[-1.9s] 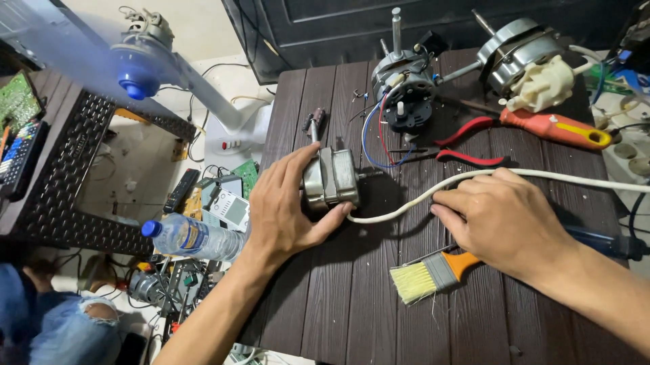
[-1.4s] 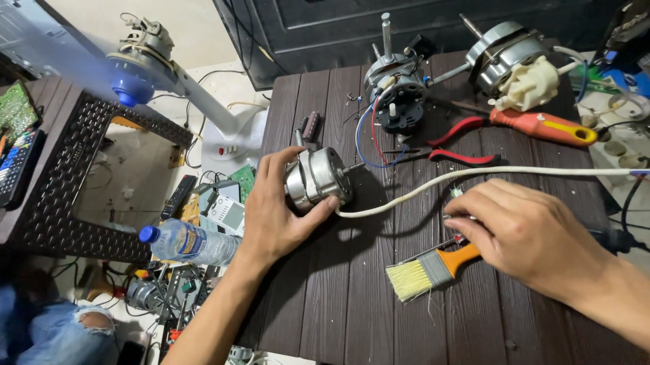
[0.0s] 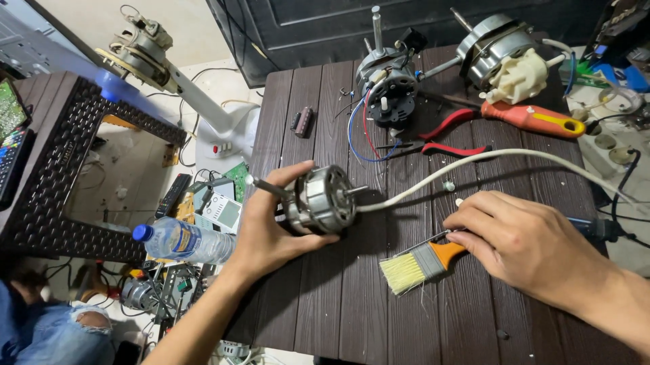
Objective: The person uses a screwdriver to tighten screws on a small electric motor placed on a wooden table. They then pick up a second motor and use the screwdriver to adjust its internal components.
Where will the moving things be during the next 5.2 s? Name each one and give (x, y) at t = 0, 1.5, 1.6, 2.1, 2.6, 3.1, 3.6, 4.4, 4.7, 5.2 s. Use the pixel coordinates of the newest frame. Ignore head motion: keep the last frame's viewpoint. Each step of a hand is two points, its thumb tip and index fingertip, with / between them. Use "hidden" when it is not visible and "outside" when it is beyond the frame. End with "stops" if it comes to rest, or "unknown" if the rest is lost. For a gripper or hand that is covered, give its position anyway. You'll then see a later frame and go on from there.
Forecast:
silver electric motor with white cable: (320, 201) (344, 177) (338, 172) stops
small metal bolt: hidden (427, 197) (422, 200) (408, 205) (411, 216) (410, 216) stops
left hand: (334, 240)/(310, 167) (315, 214)/(334, 164) (307, 221)/(320, 160) (401, 206)/(399, 203) (401, 214)/(397, 205) (401, 215)/(393, 208) stops
right hand: (454, 237)/(452, 227) (438, 204)/(430, 193) (431, 209)/(423, 197) (415, 208)/(419, 201) (410, 234)/(415, 199) (421, 223)/(420, 206) (418, 228)/(419, 209) (418, 221)/(420, 227) (413, 239)/(411, 206) (413, 240)/(411, 204)

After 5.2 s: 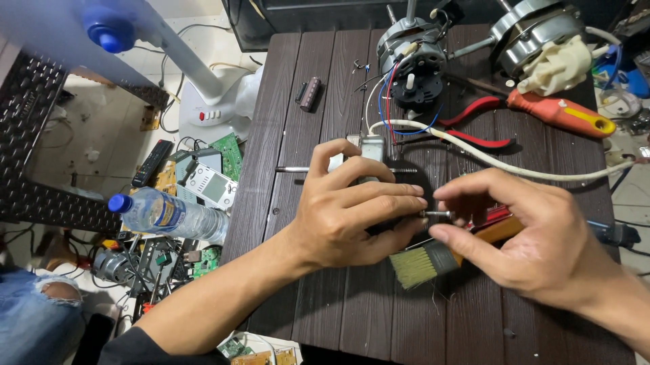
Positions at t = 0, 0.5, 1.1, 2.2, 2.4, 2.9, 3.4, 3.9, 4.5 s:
silver electric motor with white cable: (366, 150) (366, 150) (366, 150) (366, 150) (366, 150) (366, 150) (349, 168) stops
small metal bolt: (438, 214) (431, 212) (424, 210) (419, 207) (416, 204) (386, 194) (358, 195) (351, 194) (350, 190)
left hand: (427, 211)/(421, 203) (427, 207)/(426, 200) (417, 208)/(414, 202) (410, 203)/(406, 200) (404, 199)/(400, 198) (354, 182)/(345, 172) (334, 194)/(335, 182) (336, 191)/(337, 181) (336, 184)/(337, 180)
right hand: (437, 236)/(438, 197) (441, 221)/(443, 212) (440, 212)/(436, 211) (432, 210)/(438, 206) (419, 216)/(425, 189) (399, 202)/(403, 191) (370, 195)/(373, 198) (359, 200)/(367, 195) (364, 194)/(364, 190)

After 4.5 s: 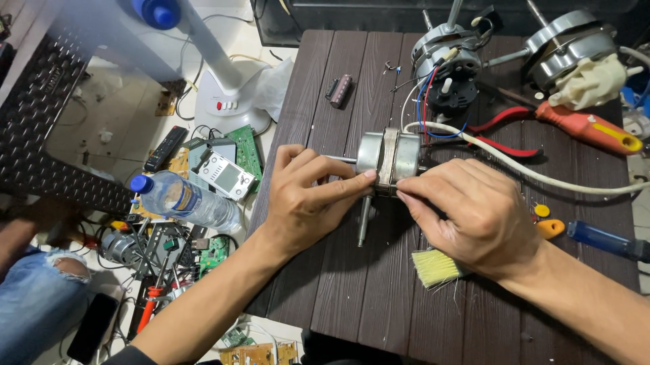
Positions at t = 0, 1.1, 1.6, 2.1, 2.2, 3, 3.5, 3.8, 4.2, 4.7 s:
silver electric motor with white cable: (388, 160) (389, 158) (391, 158) (390, 158) (389, 158) (389, 160) (396, 162) (399, 159) (410, 159) (411, 159)
red-handled screwdriver: (530, 219) (530, 219) (530, 219) (530, 219) (530, 219) (530, 219) (530, 219) (530, 219) (542, 212) (608, 167)
left hand: (370, 180)/(375, 175) (366, 184)/(366, 177) (363, 183)/(366, 177) (361, 184)/(365, 182) (361, 183)/(365, 181) (367, 187)/(367, 188) (370, 188)/(370, 186) stops
right hand: (401, 191)/(402, 187) (401, 187)/(406, 183) (397, 190)/(402, 184) (400, 191)/(405, 182) (398, 194)/(401, 181) (397, 193)/(400, 187) (439, 203)/(442, 188) (528, 214)/(527, 199) (500, 235)/(492, 214) (501, 210)/(511, 193)

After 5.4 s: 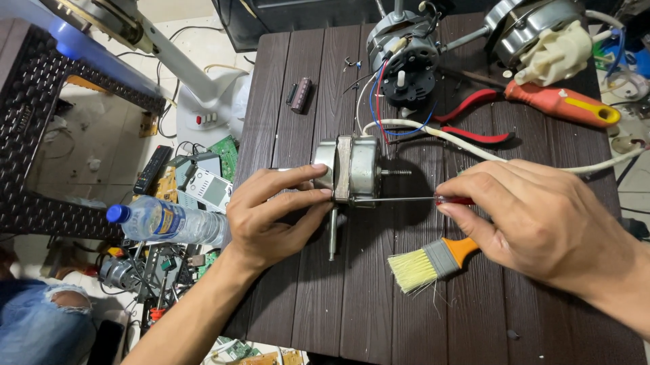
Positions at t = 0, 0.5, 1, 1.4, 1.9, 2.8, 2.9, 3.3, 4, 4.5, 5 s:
right hand: (447, 203)/(448, 191) (444, 201)/(447, 186) (452, 204)/(433, 188) (455, 220)/(435, 196) (453, 223)/(439, 196) (458, 209)/(454, 167) (461, 208)/(463, 181) (460, 210)/(466, 185) (464, 200)/(465, 182) (456, 194)/(462, 196) (457, 192)/(480, 218)

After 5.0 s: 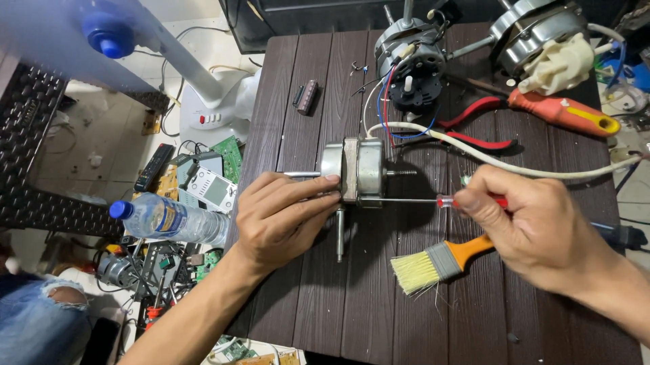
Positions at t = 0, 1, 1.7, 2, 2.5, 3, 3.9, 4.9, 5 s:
right hand: (462, 197)/(483, 223) (463, 202)/(463, 196) (467, 209)/(463, 194) (466, 211)/(465, 191) (455, 218)/(462, 209) (448, 225)/(456, 201) (439, 220)/(430, 220) (437, 221)/(451, 207) (437, 231)/(443, 216)

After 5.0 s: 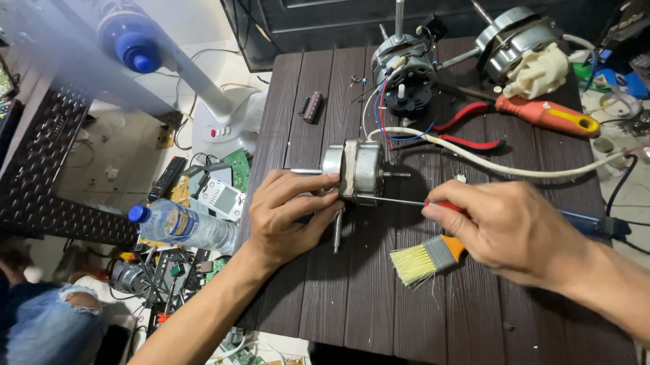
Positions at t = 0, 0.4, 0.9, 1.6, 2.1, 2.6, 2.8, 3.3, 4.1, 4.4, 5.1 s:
red-handled screwdriver: (431, 205) (429, 203) (401, 201) (390, 206) (384, 198) (381, 208) (381, 215) (380, 202) (378, 199) (383, 211) (382, 207)
left hand: (342, 198)/(333, 201) (345, 199)/(336, 186) (376, 216)/(368, 130) (375, 209)/(364, 137) (381, 222)/(372, 120) (383, 212)/(383, 140) (385, 207)/(382, 141) (381, 208)/(381, 140) stops
right hand: (427, 220)/(433, 207) (425, 222)/(424, 197) (416, 211)/(409, 192) (386, 213)/(432, 224) (414, 185)/(422, 206) (393, 216)/(428, 221) (395, 218)/(433, 242) (414, 207)/(397, 194) (412, 200)/(392, 190) (390, 218)/(406, 240) (391, 210)/(419, 231)

